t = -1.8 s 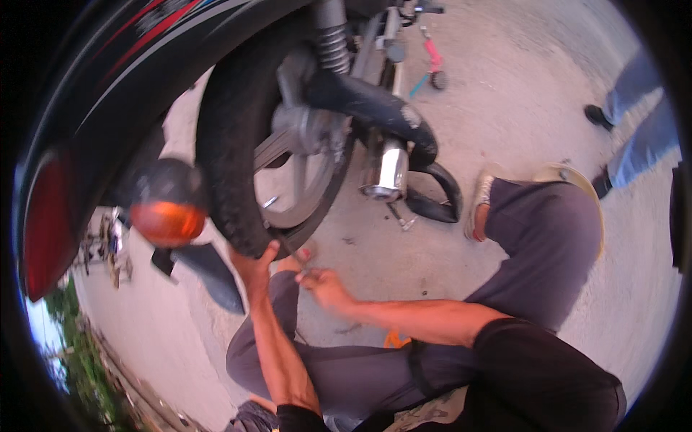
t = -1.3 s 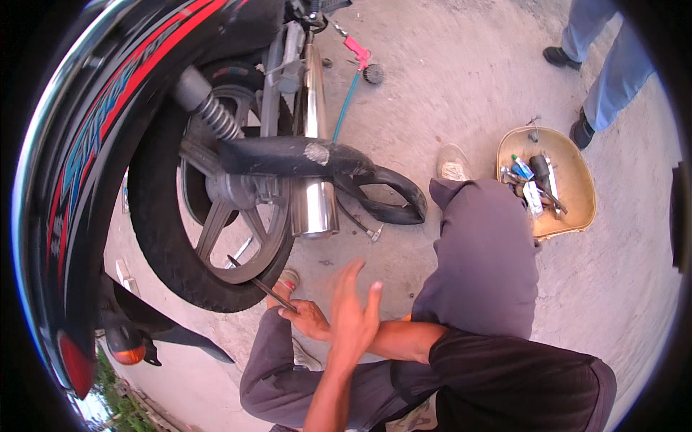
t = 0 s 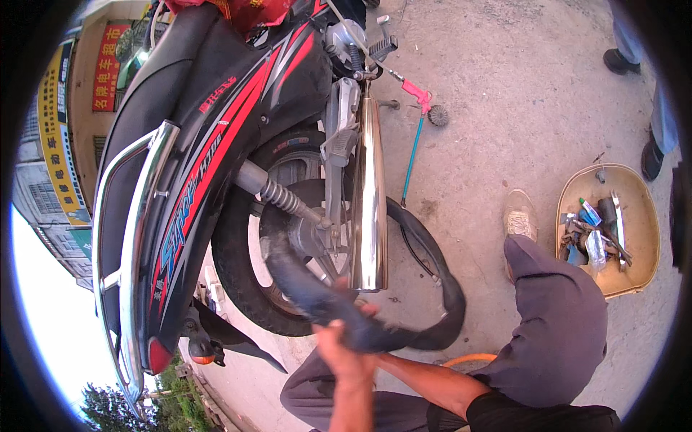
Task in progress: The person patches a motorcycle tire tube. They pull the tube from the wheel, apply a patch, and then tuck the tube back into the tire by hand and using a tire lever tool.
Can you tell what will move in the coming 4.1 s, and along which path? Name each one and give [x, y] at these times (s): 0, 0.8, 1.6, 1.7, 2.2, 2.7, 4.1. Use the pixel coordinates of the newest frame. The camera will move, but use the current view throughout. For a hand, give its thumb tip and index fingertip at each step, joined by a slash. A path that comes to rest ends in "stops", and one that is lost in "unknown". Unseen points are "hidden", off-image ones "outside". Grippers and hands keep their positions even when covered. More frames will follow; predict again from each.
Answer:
black rubber inner tube: [351, 324] [319, 315] [287, 332] [287, 331] [294, 312] [289, 314] [299, 304]
left hand: [344, 321]/[329, 287] [291, 265]/[260, 251] [293, 342]/[289, 339] [290, 343]/[289, 340] [294, 338]/[290, 324] [291, 338]/[284, 336] [325, 328]/[327, 323]
right hand: [344, 325]/[337, 325] [342, 339]/[344, 333] [352, 344]/[353, 334] [355, 343]/[355, 335] [335, 348]/[339, 339] [330, 348]/[334, 343] [324, 340]/[333, 332]

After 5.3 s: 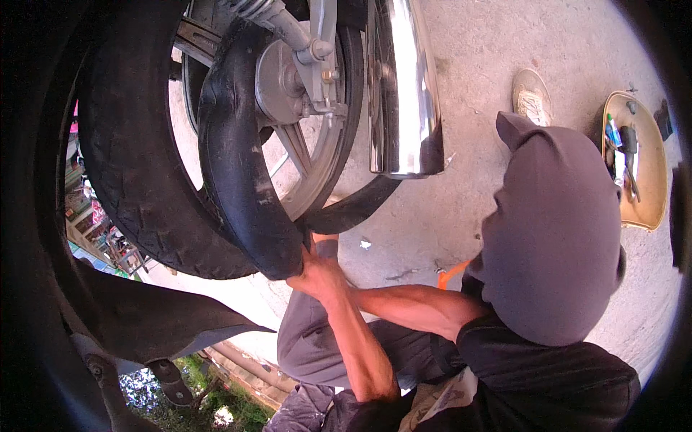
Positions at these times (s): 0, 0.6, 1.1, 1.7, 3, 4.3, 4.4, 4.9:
black rubber inner tube: [247, 200] [243, 201] [234, 191] [236, 188] [238, 176] [276, 191] [278, 187] [292, 183]
dark steel tire lever: hidden hidden hidden hidden hidden [341, 214] [342, 216] [449, 204]
left hand: [292, 243]/[285, 237] [293, 243]/[283, 241] [299, 228]/[291, 226] [294, 224]/[292, 231] [295, 222]/[288, 223] [299, 216]/[307, 230] [302, 217]/[307, 230] [311, 208]/[314, 217]
right hand: [287, 269]/[291, 242] [285, 277]/[280, 249] [282, 257]/[296, 228] [280, 264]/[281, 235] [285, 245]/[291, 234] [359, 232]/[372, 221] [360, 231]/[374, 222] [467, 226]/[479, 218]

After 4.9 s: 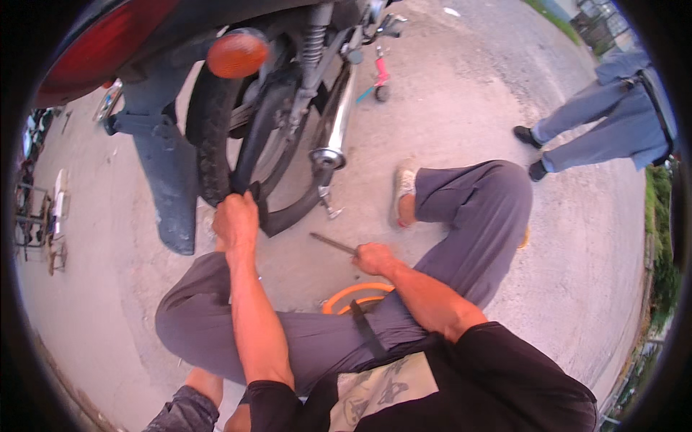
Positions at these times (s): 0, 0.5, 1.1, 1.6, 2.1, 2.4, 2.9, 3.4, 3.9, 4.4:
black rubber inner tube: [248, 162] [242, 159] [265, 201] stops
dark steel tire lever: [335, 244] [334, 234] [316, 190] [336, 187] [347, 186] [342, 205] [340, 186] [336, 184] [328, 196] [315, 223]
left hand: [245, 192]/[239, 208] [245, 201]/[244, 206] [254, 247]/[245, 243] [320, 263]/[315, 259] [331, 283]/[330, 283] [283, 262]/[282, 256] [274, 233]/[254, 228] [321, 244]/[323, 241] [323, 228]/[324, 235] [312, 249]/[312, 245]
right hand: [350, 260]/[359, 260] [340, 253]/[348, 255] [321, 211]/[323, 216] [336, 204]/[341, 210] [353, 208]/[360, 213] [354, 227]/[364, 225] [355, 207]/[362, 216] [354, 202]/[362, 208] [351, 221]/[359, 224] [349, 255]/[354, 252]

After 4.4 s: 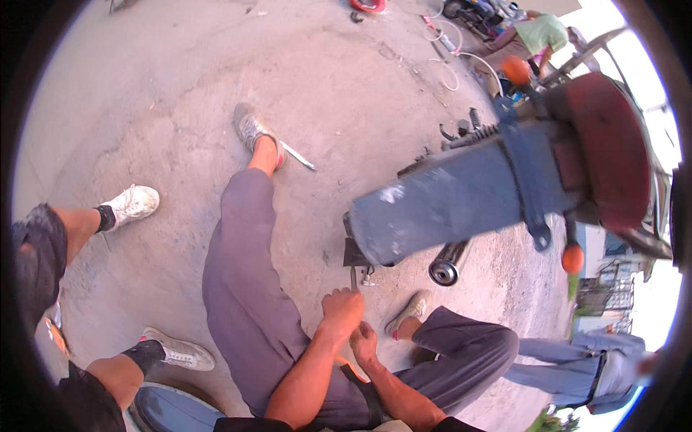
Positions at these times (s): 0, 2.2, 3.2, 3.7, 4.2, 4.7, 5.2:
black rubber inner tube: [356, 253] [356, 253] [356, 253] [356, 253] [388, 177] [356, 150] [355, 140]
dark steel tire lever: [354, 281] [336, 288] stops
small metal valve nut: hidden hidden [458, 269] [419, 312] [395, 232] [383, 199] hidden
left hand: [355, 305]/[354, 301] [331, 169]/[329, 168] [450, 272]/[464, 264] [417, 313]/[422, 302] [435, 237]/[463, 213] [417, 221]/[411, 217] [413, 216]/[409, 219]

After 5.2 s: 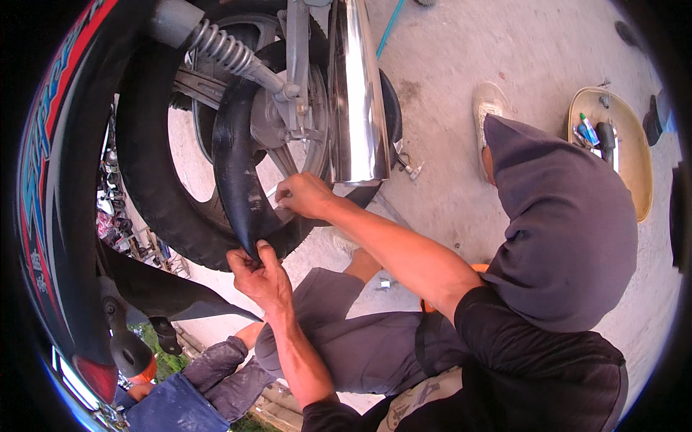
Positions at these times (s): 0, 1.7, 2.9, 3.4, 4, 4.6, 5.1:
left hand: [258, 242]/[255, 259] [252, 238]/[249, 257] [248, 236]/[242, 255] stops

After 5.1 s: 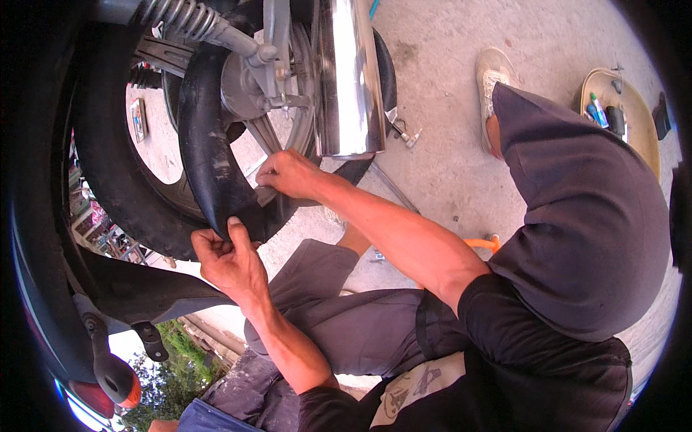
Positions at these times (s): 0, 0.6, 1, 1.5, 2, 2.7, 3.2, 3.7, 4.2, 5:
black rubber inner tube: [213, 173] [213, 174] [213, 173] [214, 172] [214, 173] [215, 168] [183, 174] [229, 227] [209, 224] [205, 204]
left hand: [229, 218]/[224, 238] [229, 218]/[226, 240] [228, 217]/[224, 238] [227, 217]/[223, 238] [227, 216]/[225, 238] [228, 216]/[226, 237] [174, 227]/[176, 241] [152, 147]/[136, 167] [263, 239]/[261, 205] [264, 189]/[257, 186]
right hand: [263, 181]/[259, 178] [262, 184]/[262, 178] [259, 186]/[263, 179] [260, 183]/[263, 179] [262, 171]/[265, 174] [269, 166]/[271, 168] [305, 158]/[314, 142] [338, 187]/[359, 188] [331, 159]/[326, 161] [290, 197]/[287, 203]

